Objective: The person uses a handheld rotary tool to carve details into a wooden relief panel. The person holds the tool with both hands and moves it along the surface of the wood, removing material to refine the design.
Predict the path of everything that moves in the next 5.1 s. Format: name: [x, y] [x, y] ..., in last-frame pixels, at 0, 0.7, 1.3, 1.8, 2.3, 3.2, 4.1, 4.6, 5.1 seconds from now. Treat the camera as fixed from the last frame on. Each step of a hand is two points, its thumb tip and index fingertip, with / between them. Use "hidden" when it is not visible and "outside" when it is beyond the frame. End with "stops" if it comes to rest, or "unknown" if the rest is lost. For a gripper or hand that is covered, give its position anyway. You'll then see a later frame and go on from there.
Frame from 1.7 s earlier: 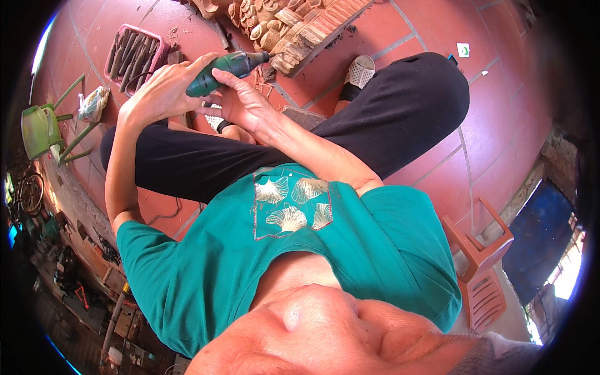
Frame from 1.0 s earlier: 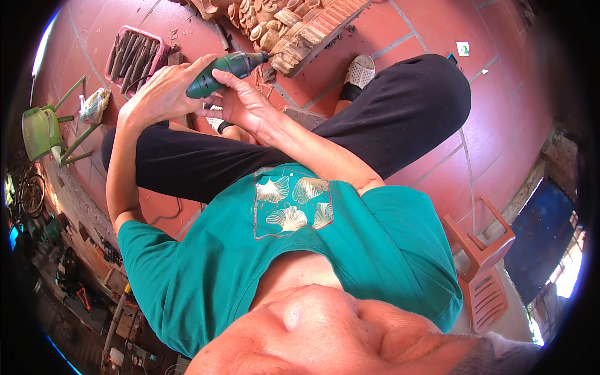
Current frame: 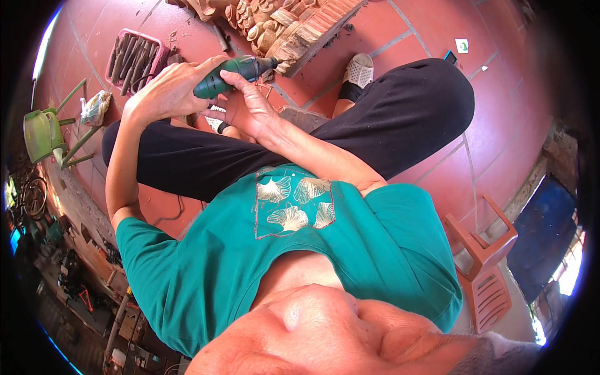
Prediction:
left hand: [207, 98]/[226, 56] [198, 98]/[217, 55] [202, 99]/[221, 56] [196, 101]/[214, 56] [198, 104]/[217, 57] [195, 104]/[214, 61] [194, 102]/[210, 57] [196, 102]/[214, 57] [199, 100]/[219, 56]
right hand: [222, 74]/[214, 72] [217, 73]/[209, 71] [220, 74]/[211, 72] [217, 72]/[208, 72] [218, 71]/[207, 71] [213, 73]/[201, 74] [212, 71]/[201, 72] [217, 71]/[205, 70] [220, 70]/[208, 69]

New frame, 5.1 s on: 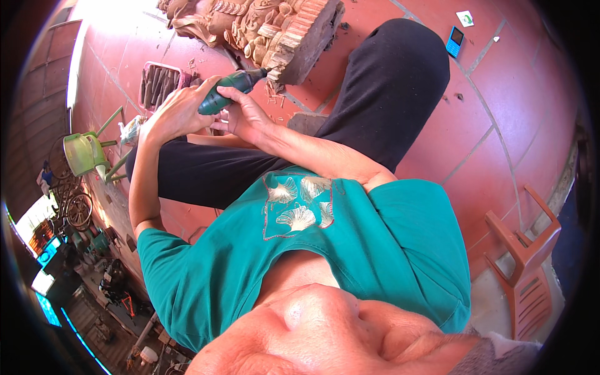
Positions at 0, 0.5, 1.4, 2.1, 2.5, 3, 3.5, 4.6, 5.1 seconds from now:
green handheld rotary tool: [231, 86] [227, 86] [231, 88] [228, 86] [230, 84] [223, 63] [228, 66] [241, 69] [242, 69]
left hand: [207, 115]/[218, 77] [206, 117]/[211, 78] [208, 115]/[219, 76] [205, 114]/[213, 78] [205, 112]/[214, 75] [203, 105]/[215, 49] [210, 102]/[220, 52] [219, 105]/[234, 54] [220, 105]/[238, 54]
right hand: [220, 88]/[213, 89] [216, 89]/[210, 90] [220, 89]/[213, 90] [218, 88]/[210, 88] [214, 89]/[207, 88] [202, 72]/[202, 67] [210, 75]/[212, 71] [225, 74]/[224, 69] [227, 75]/[224, 70]

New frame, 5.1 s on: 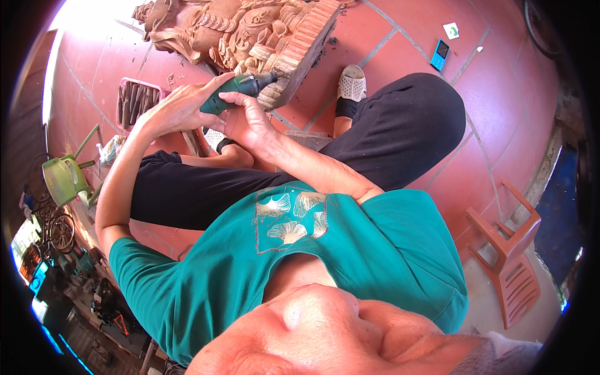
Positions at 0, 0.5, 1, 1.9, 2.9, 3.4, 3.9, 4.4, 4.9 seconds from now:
green handheld rotary tool: [236, 89] [235, 88] [232, 88] [228, 88] [224, 85] [231, 86] [237, 86] [229, 85] [229, 85]
left hand: [215, 127]/[232, 73] [216, 127]/[229, 73] [213, 126]/[225, 73] [210, 122]/[223, 72] [206, 123]/[216, 73] [215, 124]/[223, 73] [217, 121]/[231, 69] [210, 122]/[219, 71] [209, 122]/[217, 71]

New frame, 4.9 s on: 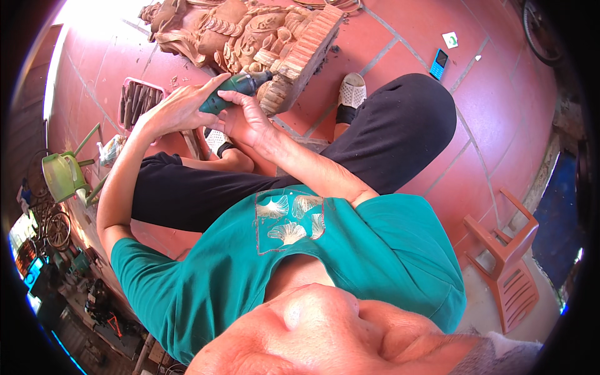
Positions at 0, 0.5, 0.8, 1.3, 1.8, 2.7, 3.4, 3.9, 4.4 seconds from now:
left hand: [214, 124]/[225, 73] [223, 121]/[239, 70] [220, 124]/[234, 72] [219, 126]/[227, 71] [221, 126]/[234, 72] [220, 125]/[230, 72] [220, 125]/[233, 73] [219, 123]/[234, 72] [216, 126]/[223, 74]
right hand: [220, 94]/[215, 88] [232, 92]/[222, 88] [231, 93]/[220, 86] [223, 94]/[215, 89] [226, 94]/[219, 88] [221, 94]/[216, 89] [226, 95]/[219, 88] [227, 95]/[220, 88] [219, 94]/[213, 88]

